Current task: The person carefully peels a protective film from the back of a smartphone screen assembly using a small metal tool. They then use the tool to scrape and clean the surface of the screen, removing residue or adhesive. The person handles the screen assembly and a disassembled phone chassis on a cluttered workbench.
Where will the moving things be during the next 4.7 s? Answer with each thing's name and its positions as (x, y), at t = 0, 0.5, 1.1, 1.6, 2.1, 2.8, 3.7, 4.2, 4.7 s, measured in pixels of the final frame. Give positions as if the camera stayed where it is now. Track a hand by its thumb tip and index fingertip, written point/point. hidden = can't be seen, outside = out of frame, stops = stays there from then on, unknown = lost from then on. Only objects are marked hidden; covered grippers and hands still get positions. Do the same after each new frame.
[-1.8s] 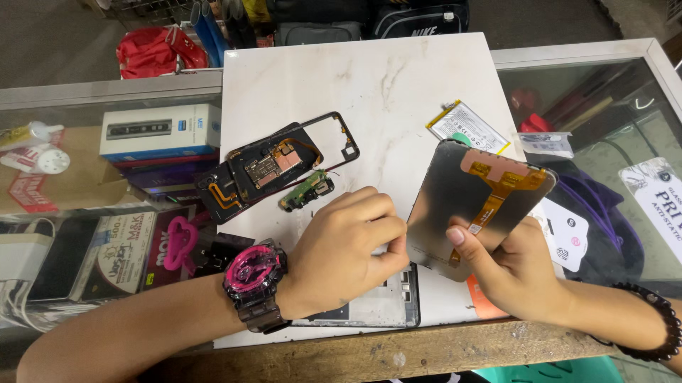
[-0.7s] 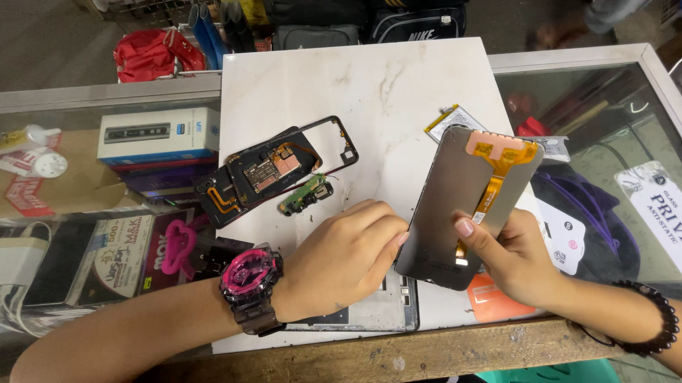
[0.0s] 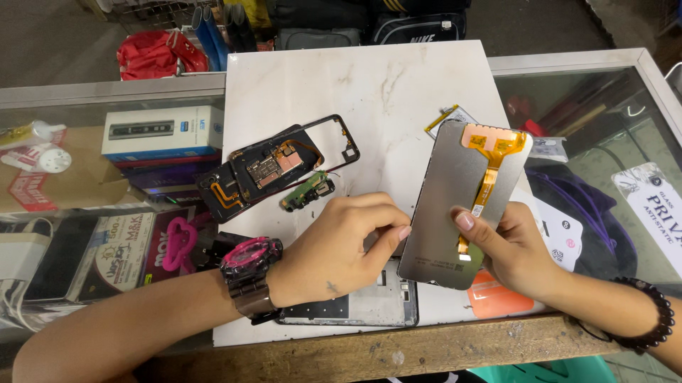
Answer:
smartphone screen assembly with orange flex cable: (465, 203) (467, 206) (465, 208) (463, 210) (468, 206) (468, 211) (459, 211) stops
left hand: (406, 232)/(406, 236) (408, 233)/(410, 231) (407, 228)/(411, 223) (408, 226)/(412, 222) (412, 225)/(410, 215) (410, 222)/(404, 220) (402, 222)/(397, 217) (396, 213)/(391, 208) (407, 214)/(407, 204)
right hand: (469, 221)/(445, 221) (472, 221)/(451, 222) (470, 224)/(447, 226) (464, 227)/(449, 236) (468, 226)/(452, 230) (455, 235)/(463, 261) (447, 236)/(452, 253) (448, 243)/(453, 257) (449, 238)/(442, 245)

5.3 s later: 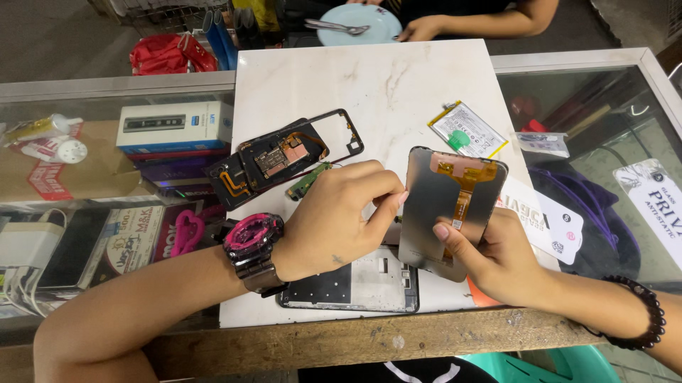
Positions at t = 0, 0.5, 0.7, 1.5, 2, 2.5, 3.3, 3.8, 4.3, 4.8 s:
smartphone screen assembly with orange flex cable: (450, 211) (507, 138) (542, 81) (446, 178) (442, 193) (438, 203) (445, 221) (454, 238) (464, 233) (463, 230)
left hand: (402, 197)/(396, 202) (401, 150)/(402, 142) (425, 84)/(420, 86) (393, 170)/(396, 161) (389, 172)/(391, 169) (390, 185)/(387, 180) (385, 208)/(371, 203) (382, 215)/(362, 215) (361, 195)/(335, 198) (362, 170)/(346, 174)
right hand: (440, 231)/(446, 245) (483, 171)/(484, 190) (543, 89)/(536, 106) (448, 195)/(442, 202) (446, 208)/(440, 214) (442, 216)/(445, 229) (453, 232)/(454, 242) (467, 243)/(467, 255) (478, 235)/(469, 241) (478, 234)/(469, 238)

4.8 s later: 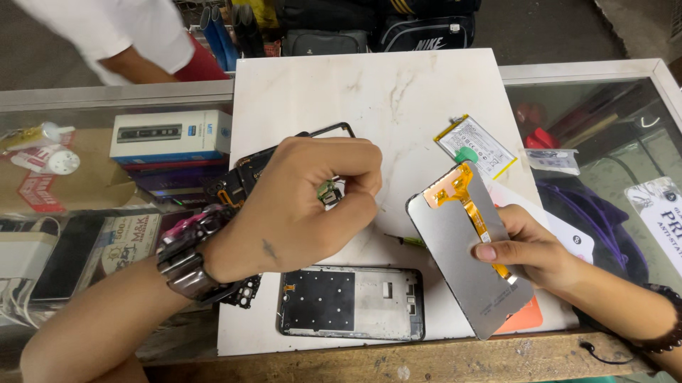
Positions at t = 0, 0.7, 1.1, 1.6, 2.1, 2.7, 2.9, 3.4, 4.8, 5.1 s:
smartphone screen assembly with orange flex cable: (470, 248) (464, 244) (465, 245) (468, 243) (458, 245) (456, 246) (455, 246) (459, 251) (464, 259) (467, 259)
left hand: (364, 199)/(347, 203) (368, 234)/(386, 214) (372, 228)/(385, 214) (390, 231)/(392, 204) (396, 211)/(398, 204) (401, 211)/(401, 208) (398, 217)/(398, 215) (399, 238)/(388, 227) (386, 248)/(375, 242) (375, 237)/(367, 236)
right hand: (486, 252)/(476, 256) (477, 249)/(467, 253) (483, 250)/(474, 254) (484, 248)/(473, 252) (466, 258)/(491, 273) (466, 259)/(469, 269) (465, 260)/(469, 272) (475, 263)/(470, 268) (482, 272)/(474, 274) (486, 270)/(489, 280)

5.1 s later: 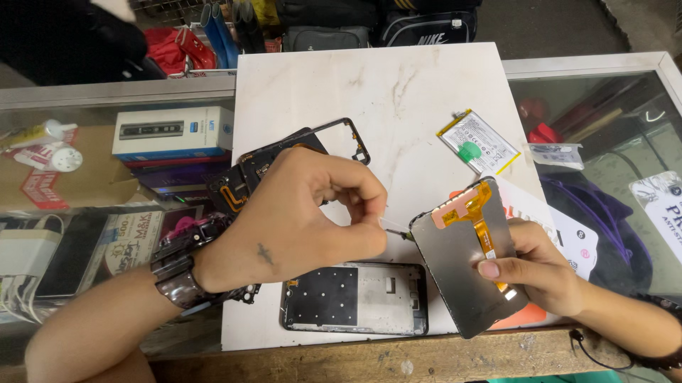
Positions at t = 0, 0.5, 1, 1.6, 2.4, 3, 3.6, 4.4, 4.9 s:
left hand: (375, 234)/(367, 233) (339, 185)/(321, 215) (399, 227)/(405, 218) (397, 231)/(405, 224) (393, 239)/(387, 231) (391, 219)/(402, 200) (389, 226)/(405, 211) (391, 224)/(407, 207) (394, 226)/(409, 206)
right hand: (488, 267)/(492, 276) (484, 261)/(472, 259) (486, 263)/(475, 259) (481, 267)/(473, 266) (475, 269)/(468, 269) (480, 264)/(472, 266) stops

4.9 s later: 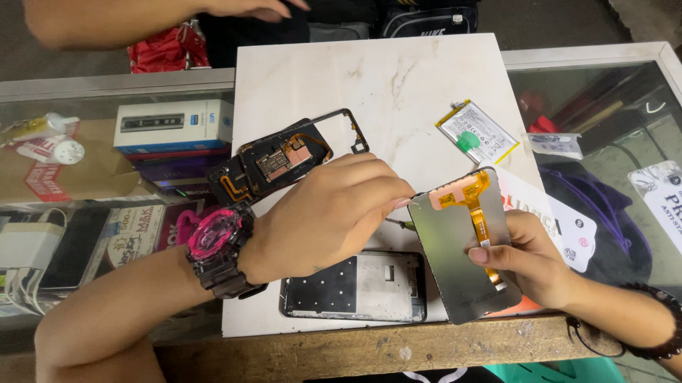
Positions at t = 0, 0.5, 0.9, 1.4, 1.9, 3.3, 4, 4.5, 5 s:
smartphone screen assembly with orange flex cable: (465, 245) (464, 241) (465, 240) (464, 237) (465, 235) (451, 245) (460, 239) (477, 238) (468, 250)
left hand: (393, 214)/(408, 195) (402, 211)/(409, 197) (403, 203)/(411, 193) (404, 201)/(406, 192) (402, 207)/(400, 199) (376, 242)/(360, 243) (364, 249)/(375, 233) (369, 228)/(390, 220) (379, 229)/(383, 216)
right hand: (481, 254)/(473, 257) (478, 252)/(473, 255) (478, 247)/(466, 246) (479, 244)/(464, 243) (482, 245)/(474, 248) (457, 261)/(465, 258) (465, 252)/(495, 253) (486, 251)/(509, 254) (482, 260)/(475, 262)

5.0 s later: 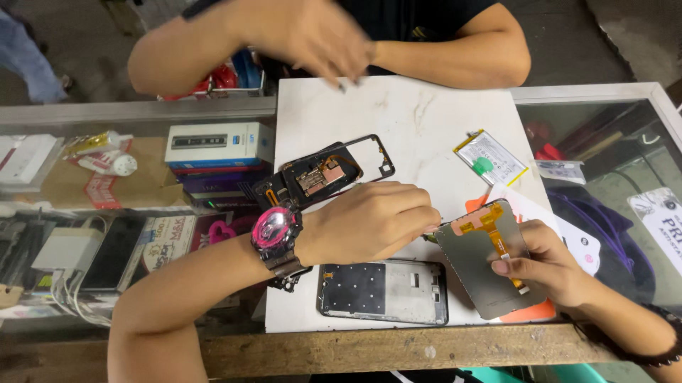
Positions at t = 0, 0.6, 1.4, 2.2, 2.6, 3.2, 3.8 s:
smartphone screen assembly with orange flex cable: (488, 259) (482, 257) (484, 247) (478, 254) (478, 257) (468, 257) (472, 248)
left hand: (427, 234)/(430, 224) (420, 225)/(418, 218) (419, 224)/(411, 215) (420, 230)/(410, 221) (421, 234)/(410, 222) (401, 217)/(386, 218) (436, 217)/(433, 211)
right hand: (501, 267)/(495, 269) (488, 266)/(501, 277) (489, 257)/(492, 264) (486, 265)/(489, 270) (486, 267)/(500, 273) (477, 266)/(506, 271) (477, 254)/(495, 261)

